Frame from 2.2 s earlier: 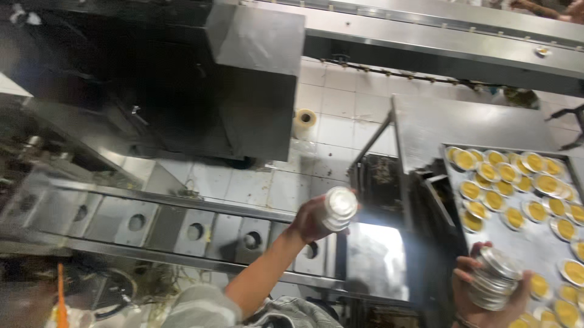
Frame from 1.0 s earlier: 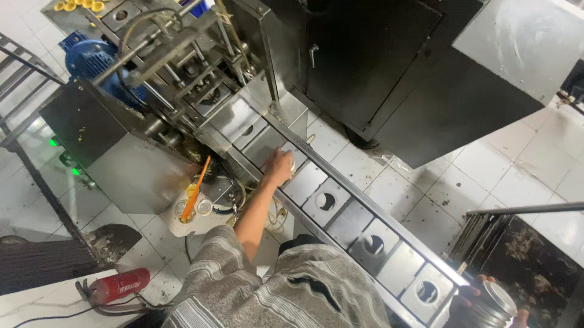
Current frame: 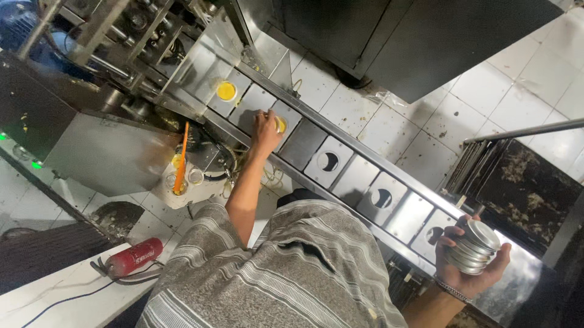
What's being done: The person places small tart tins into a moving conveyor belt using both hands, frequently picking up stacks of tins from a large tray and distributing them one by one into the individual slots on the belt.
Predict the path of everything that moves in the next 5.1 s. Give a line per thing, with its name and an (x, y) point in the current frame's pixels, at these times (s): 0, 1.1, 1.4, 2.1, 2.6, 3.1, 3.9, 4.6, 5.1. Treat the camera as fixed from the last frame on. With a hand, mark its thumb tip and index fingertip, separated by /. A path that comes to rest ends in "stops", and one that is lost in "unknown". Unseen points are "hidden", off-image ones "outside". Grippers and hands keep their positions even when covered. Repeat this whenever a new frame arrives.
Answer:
stack of metal tart tins: (273, 124) (282, 128) (258, 122) (294, 135) (271, 127) (278, 156) (271, 143) (303, 150) (299, 152)
stack of metal tart tins: (473, 247) (466, 248) (463, 250) (462, 250) (328, 154) (303, 137) (324, 154) (342, 166) (363, 177)
tart tin with yellow dough: (278, 125) (231, 80) (231, 80) (231, 80) hidden hidden hidden hidden hidden
tart tin with yellow dough: hidden hidden (271, 120) (260, 91) (260, 91) (260, 91) hidden hidden hidden
tart tin with yellow dough: hidden hidden hidden (320, 129) (299, 118) (243, 74) (243, 74) (243, 74) hidden
left hand: (285, 137)/(274, 112) (294, 136)/(287, 122) (277, 124)/(259, 110) (310, 146)/(303, 124) (287, 134)/(273, 116) (291, 162)/(284, 141) (285, 146)/(273, 130) (316, 155)/(311, 139) (312, 161)/(308, 144)
right hand: (515, 244)/(481, 214) (501, 250)/(470, 224) (508, 240)/(471, 210) (491, 247)/(465, 226) (324, 166)/(329, 144) (304, 151)/(303, 127) (323, 172)/(326, 145) (330, 178)/(339, 156) (350, 189)/(368, 166)

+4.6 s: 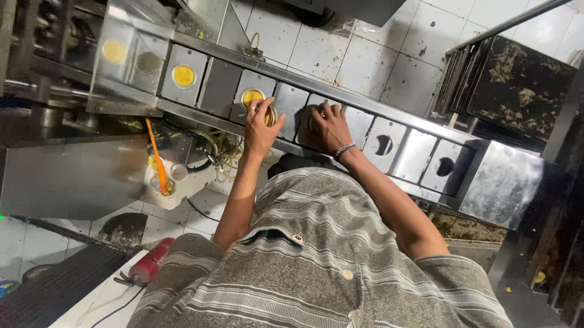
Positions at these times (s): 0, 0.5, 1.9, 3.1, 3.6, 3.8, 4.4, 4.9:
stack of metal tart tins: (268, 116) (265, 119) (272, 118) (266, 117) (262, 115) (262, 118) (302, 124) (351, 127)
stack of metal tart tins: (316, 119) (340, 125) (346, 130) (359, 140) (388, 146) (401, 155) hidden hidden
tart tin with yellow dough: hidden hidden hidden (436, 114) (424, 105) stops
tart tin with yellow dough: hidden hidden hidden hidden hidden hidden (487, 151) (520, 137)
left hand: (284, 117)/(273, 101) (281, 124)/(271, 107) (286, 127)/(279, 107) (279, 123)/(271, 105) (277, 121)/(269, 103) (277, 124)/(269, 106) (317, 132)/(312, 113) (366, 151)/(364, 116)
right hand: (307, 135)/(309, 110) (330, 141)/(342, 111) (332, 147)/(345, 120) (347, 142)/(362, 129) (370, 142)/(389, 132) (388, 149)/(409, 145) (387, 158)/(412, 149) (367, 149)/(374, 139)

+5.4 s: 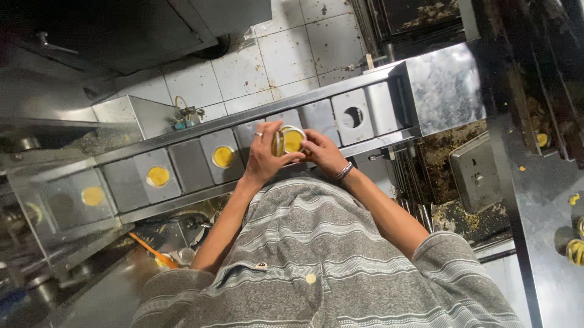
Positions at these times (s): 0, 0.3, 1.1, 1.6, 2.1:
stack of metal tart tins: (277, 142) (263, 146) (263, 145) hidden hidden
tart tin with yellow dough: (292, 140) (338, 124) (244, 156) stops
tart tin with yellow dough: hidden hidden hidden (323, 132) (300, 134)
left hand: (303, 160)/(282, 125) (288, 152)/(264, 126) (287, 152)/(262, 128) (274, 141)/(270, 140) (270, 154)/(262, 149)
right hand: (301, 144)/(297, 136) (344, 128)/(342, 112) (282, 174)/(279, 138) (318, 140)/(317, 125) (298, 150)/(306, 120)

